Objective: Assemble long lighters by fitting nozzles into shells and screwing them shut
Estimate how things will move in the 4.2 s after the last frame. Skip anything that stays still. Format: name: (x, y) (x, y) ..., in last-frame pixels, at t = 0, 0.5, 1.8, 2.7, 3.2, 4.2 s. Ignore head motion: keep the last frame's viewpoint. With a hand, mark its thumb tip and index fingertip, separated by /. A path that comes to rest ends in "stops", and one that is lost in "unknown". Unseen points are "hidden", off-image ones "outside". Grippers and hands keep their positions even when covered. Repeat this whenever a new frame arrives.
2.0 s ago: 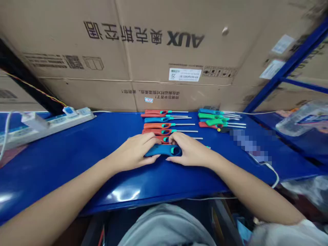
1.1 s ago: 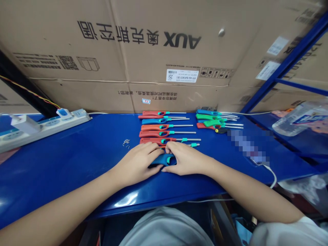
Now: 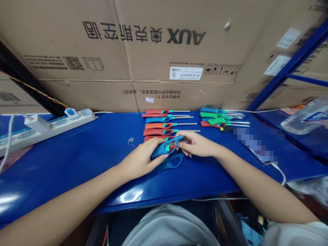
blue lighter shell, front half: (165, 148) (143, 131) (147, 135) (164, 162) (163, 168) (145, 123)
blue lighter shell, back half: (167, 164) (167, 164) (167, 164) (170, 175) (169, 177) (139, 132)
igniter assembly with white wire: (170, 146) (167, 145) (163, 139) (176, 130) (183, 145) (180, 137)
left hand: (167, 156)/(169, 143) (156, 139)/(153, 137) (168, 146)/(161, 146) (173, 177)/(173, 154) (163, 177)/(172, 166) (149, 132)/(149, 127)
right hand: (174, 146)/(174, 144) (174, 140)/(179, 147) (162, 152)/(167, 149) (182, 133)/(186, 137) (190, 146)/(193, 149) (186, 141)/(190, 141)

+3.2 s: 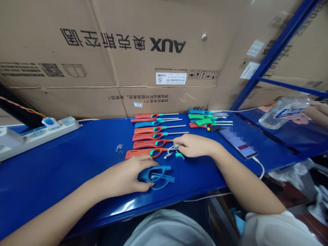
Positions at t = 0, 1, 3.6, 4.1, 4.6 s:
blue lighter shell, front half: (151, 173) (132, 130) (97, 125) stops
blue lighter shell, back half: (159, 181) (126, 139) (96, 129) stops
igniter assembly with white wire: (172, 148) (169, 140) (202, 105) (207, 103) (204, 105)
bunch of green and blue lighters: (204, 118) (204, 118) (204, 118) (204, 118) (226, 115)
red long lighter: (199, 126) (199, 126) hidden hidden (195, 114)
left hand: (153, 183)/(162, 170) (136, 138)/(136, 133) unknown
right hand: (180, 148)/(182, 151) (175, 143)/(179, 144) (202, 110)/(202, 113) (206, 107)/(206, 111) (204, 109)/(205, 112)

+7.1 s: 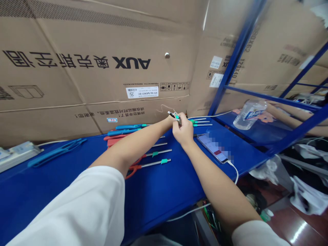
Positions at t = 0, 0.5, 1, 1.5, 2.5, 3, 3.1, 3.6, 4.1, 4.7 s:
igniter assembly with white wire: (175, 116) (179, 114) (183, 113) (173, 124) (171, 122) hidden hidden hidden hidden hidden
bunch of green and blue lighters: hidden hidden (181, 114) (140, 112) (152, 124) (135, 127) (130, 126) (125, 128) (129, 128) (132, 130)
right hand: (175, 121)/(175, 122) (178, 119)/(178, 121) (182, 117)/(182, 119) (172, 126)/(172, 123) (171, 116)/(173, 119) unknown

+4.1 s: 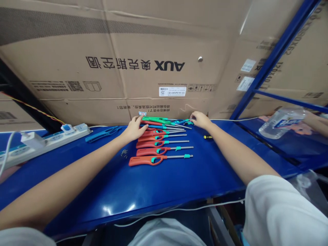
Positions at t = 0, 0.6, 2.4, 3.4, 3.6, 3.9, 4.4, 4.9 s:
orange lighter shell, front half: (147, 161) (147, 161) (147, 161) (154, 167) (155, 166) (156, 167) (157, 164) (154, 154)
metal nozzle with teal collar: (180, 156) (180, 156) (180, 156) (191, 156) (194, 157) (195, 158) hidden hidden
left hand: (147, 125)/(144, 116) (146, 129)/(143, 121) (142, 121)/(142, 114) (157, 172)/(158, 166) (159, 172)/(160, 164) (158, 173)/(160, 165) (158, 170)/(161, 161) (155, 159)/(157, 153)
right hand: (191, 120)/(190, 120) (186, 115)/(184, 114) (165, 126)/(167, 125) (158, 176)/(160, 164) (160, 176)/(162, 163) (160, 177)/(162, 163) (161, 176)/(164, 161) (163, 152)/(162, 154)

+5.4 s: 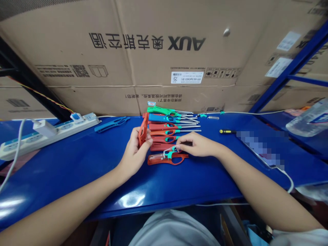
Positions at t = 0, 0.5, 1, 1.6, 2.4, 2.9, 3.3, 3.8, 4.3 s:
orange lighter shell, front half: (143, 130) (155, 137) (152, 137) (166, 155) (132, 135) (110, 125) (107, 127) stops
orange lighter shell, back half: (167, 160) (167, 160) (167, 160) (169, 162) (132, 139) (111, 127) (107, 129) stops
igniter assembly with teal trigger: (168, 153) (171, 143) (167, 149) (204, 117) (210, 119) stops
red lighter shell, front half: (165, 148) (165, 148) (165, 148) (165, 148) (167, 149) (164, 160) (164, 163) (168, 161) (170, 155)
left hand: (155, 140)/(152, 135) (162, 147)/(156, 148) (167, 143)/(168, 140) (162, 165)/(174, 148) (135, 142)/(137, 141) (111, 130)/(112, 128) (158, 161)/(161, 151) (169, 166)/(171, 159) (171, 161)/(172, 153)
right hand: (175, 147)/(179, 152) (179, 139)/(182, 144) (176, 144)/(177, 149) (206, 117)/(210, 120) (174, 153)/(175, 145) (173, 168)/(171, 155) (173, 173)/(171, 159) (171, 172)/(173, 158) (176, 166)/(179, 150)

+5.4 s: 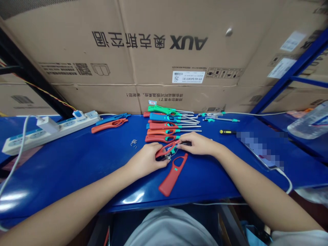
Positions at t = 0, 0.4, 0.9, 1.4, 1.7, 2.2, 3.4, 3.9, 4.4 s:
red lighter shell, front half: (167, 149) (164, 147) (173, 159) (166, 146) (158, 139) (157, 140) (163, 145) (161, 145) (154, 168)
red lighter shell, back half: (173, 176) (173, 176) (173, 176) (173, 176) (173, 176) (173, 176) (171, 159) (167, 159) (160, 171)
metal nozzle with igniter wire: (179, 143) (184, 142) (207, 110) (214, 115) stops
small teal trigger: (174, 150) (177, 147) (177, 147) (185, 144) (179, 141) (185, 143) (223, 125) stops
small clear gas tank: (169, 156) (165, 148) (173, 158) (171, 149) (168, 148) (177, 137) hidden hidden hidden
left hand: (169, 160)/(161, 158) (163, 153)/(161, 153) (171, 163)/(167, 167) (176, 153)/(171, 154) (174, 145)/(168, 148) (178, 155)/(169, 143) (167, 153)/(166, 148) (171, 147)/(164, 155) unknown
right hand: (177, 147)/(179, 149) (181, 144)/(185, 148) (207, 113)/(210, 116) (187, 142)/(185, 140) (175, 136)/(172, 140) (175, 129)/(178, 137) (181, 165)/(175, 154) (180, 161)/(174, 157) (168, 157)/(165, 159)

